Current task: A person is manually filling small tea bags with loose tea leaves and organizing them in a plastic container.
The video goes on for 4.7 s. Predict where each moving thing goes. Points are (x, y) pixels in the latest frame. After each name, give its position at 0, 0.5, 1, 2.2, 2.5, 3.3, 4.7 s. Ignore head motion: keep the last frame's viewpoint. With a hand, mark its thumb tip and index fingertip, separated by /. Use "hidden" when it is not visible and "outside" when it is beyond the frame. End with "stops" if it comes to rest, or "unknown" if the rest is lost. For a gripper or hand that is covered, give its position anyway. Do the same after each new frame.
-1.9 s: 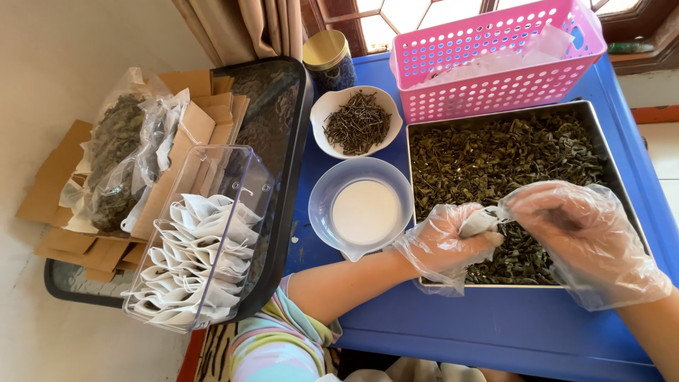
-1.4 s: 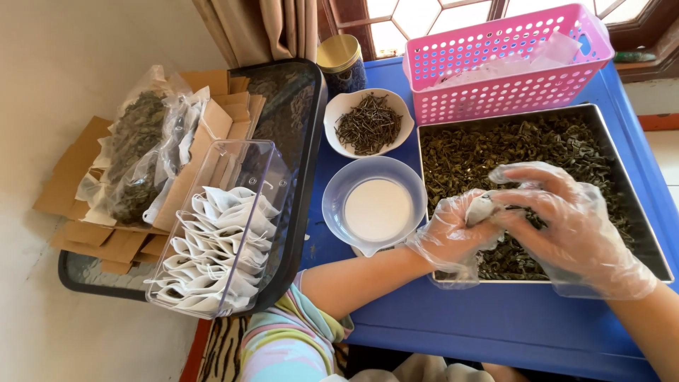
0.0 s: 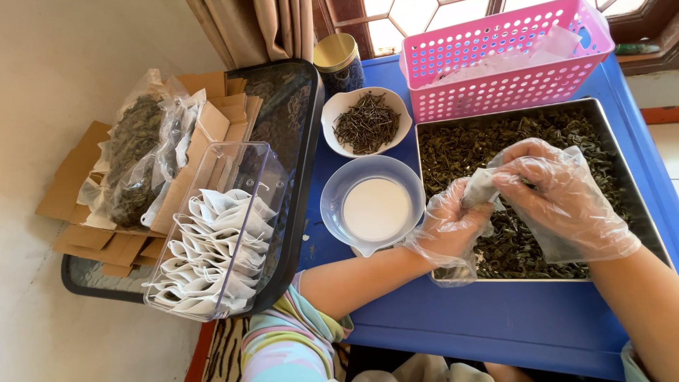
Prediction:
pinch of dried tea leaves: hidden hidden hidden (494, 169) (511, 166) (504, 171) hidden
left hand: (488, 205)/(489, 191) (492, 208)/(500, 189) (492, 211)/(499, 195) (490, 217)/(500, 200) (488, 220)/(499, 200) (490, 216)/(500, 196) (486, 215)/(505, 186)
right hand: (499, 182)/(488, 183) (496, 185)/(492, 177) (495, 199)/(479, 197) (509, 187)/(489, 163) (522, 161)/(516, 159) (513, 172)/(512, 164) (497, 201)/(482, 185)

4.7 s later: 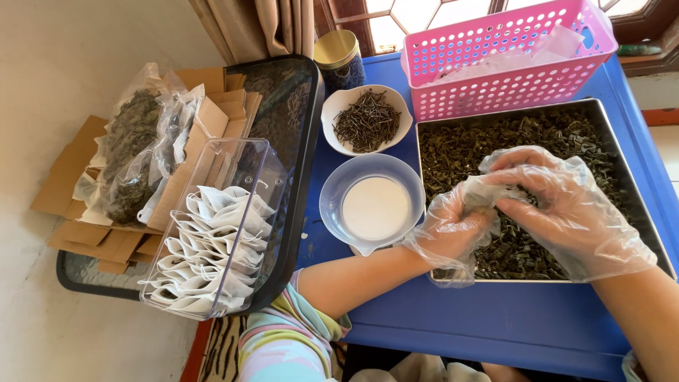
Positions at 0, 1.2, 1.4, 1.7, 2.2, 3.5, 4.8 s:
white tea bag: (481, 193) (491, 183) (503, 173) (485, 159) (348, 203) stops
left hand: (488, 213)/(508, 183) (496, 229)/(485, 176) (514, 267)/(525, 232) (516, 287)/(541, 273) (530, 285)/(533, 288) (528, 294)/(532, 283) (523, 290)/(532, 274)
right hand: (501, 199)/(485, 182) (500, 170)/(487, 197) (509, 165)/(513, 176) (501, 156)/(501, 160) (428, 180)/(419, 157) (441, 189)/(460, 204) (434, 187)/(441, 166)

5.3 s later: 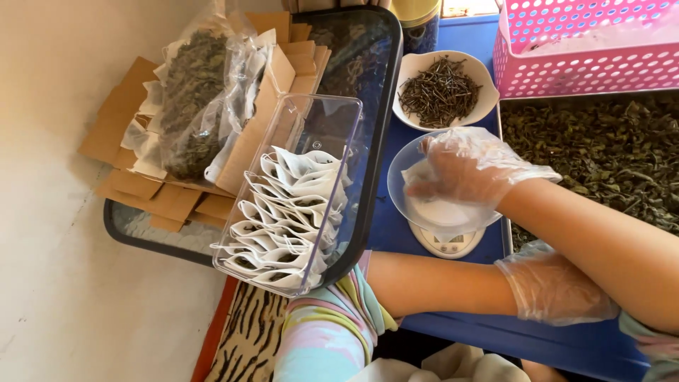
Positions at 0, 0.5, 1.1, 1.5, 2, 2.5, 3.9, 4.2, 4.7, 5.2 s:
white tea bag: (418, 175) (571, 122) (590, 144) (588, 147) (586, 149) (583, 148) (577, 155) (574, 156) (574, 159) (577, 153)
translucent plastic weighing bowl: (442, 186) (442, 186) (442, 186) (442, 186) (442, 186) (442, 186) (456, 160) stops
white digital kitchen scale: (449, 239) (449, 239) (449, 239) (449, 239) (449, 239) (456, 235) (451, 215) stops
left hand: (626, 299)/(632, 289) (625, 298)/(635, 267) (490, 298)/(485, 263) (480, 283)/(473, 244) (477, 280)/(466, 241) (478, 279)/(469, 242) (474, 262)/(461, 225) (473, 261)/(461, 220) (461, 254)/(460, 220) (466, 254)/(458, 220)
right hand: (407, 189)/(434, 163) (559, 121)/(564, 102) (600, 141)/(605, 126) (597, 144)/(607, 123) (596, 146)/(601, 127) (593, 146)/(602, 123) (588, 152)/(590, 133) (585, 153)/(591, 131) (587, 153)/(591, 135) (592, 149)/(595, 135)

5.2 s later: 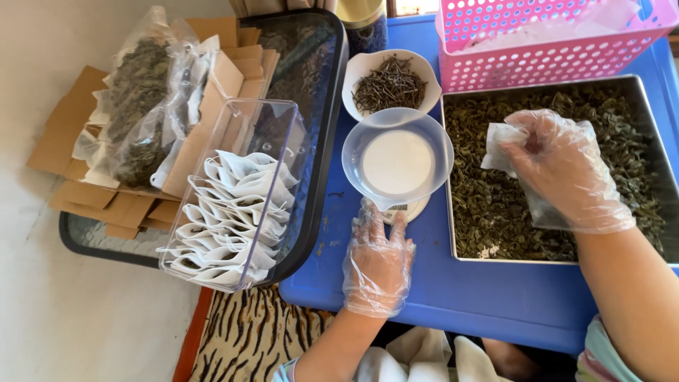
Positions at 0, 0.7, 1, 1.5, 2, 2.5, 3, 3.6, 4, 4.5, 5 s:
white tea bag: (503, 145) (405, 161) stops
left hand: (409, 244)/(400, 213) (561, 369)/(564, 357) (556, 366)/(569, 356) (567, 370)/(570, 363) (555, 280)/(574, 273) (556, 293)/(575, 276) (527, 298)/(558, 267) (540, 289)/(532, 266) (532, 279)/(535, 263) (527, 280)/(538, 260) (540, 273)/(525, 255)
right hand: (507, 142)/(510, 129) (489, 148)/(487, 137) (473, 172)/(483, 177) (467, 190)/(477, 192) (470, 187)/(475, 188) (487, 179)/(490, 188) (493, 167)/(474, 165) (543, 52)/(518, 48) (493, 43)/(488, 51) (513, 49)/(484, 60) (546, 11)/(541, 9)

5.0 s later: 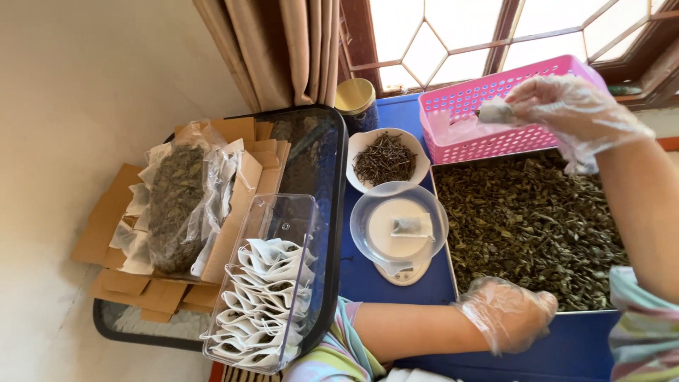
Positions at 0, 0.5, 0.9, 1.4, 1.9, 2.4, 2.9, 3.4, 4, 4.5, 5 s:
white tea bag: (495, 110) (534, 157) (506, 211) (493, 212) (514, 224) (512, 226) (512, 225) (513, 224) (502, 227) (502, 228) (508, 236)
flat white tea bag: hidden (518, 169) (526, 225) (517, 214) (506, 202) stops
left hand: (548, 329)/(532, 311) (561, 268)/(547, 248) (503, 216)/(501, 210) (509, 225)/(495, 208) (500, 224)/(499, 224) (504, 226)/(503, 227) (491, 226)/(499, 228) (498, 226)/(502, 225) (500, 222)/(501, 225) (496, 224)/(499, 228) (528, 246)/(518, 221)
right hand: (512, 115)/(508, 111) (544, 174)/(538, 157) (521, 210)/(516, 205) (507, 233)/(496, 225) (522, 209)/(522, 213) (527, 238)/(520, 237) (525, 217)/(522, 220) (531, 213)/(528, 215) (518, 230)/(512, 229) (524, 228)/(517, 229) (533, 226)/(527, 221)

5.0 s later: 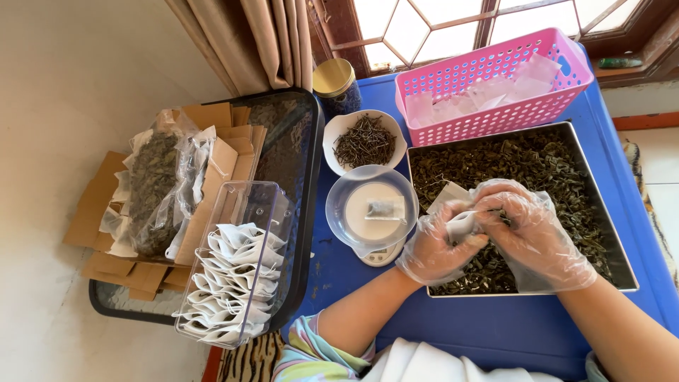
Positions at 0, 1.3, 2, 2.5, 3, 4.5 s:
left hand: (480, 235)/(476, 209) (481, 231)/(467, 232) (481, 230)/(469, 232) (481, 233)/(473, 230) (483, 233)/(472, 231) (481, 236)/(477, 227)
right hand: (482, 216)/(476, 211) (493, 218)/(485, 210) (493, 219)/(487, 204) (499, 211)/(486, 208) (495, 219)/(488, 213) (476, 229)/(472, 225)

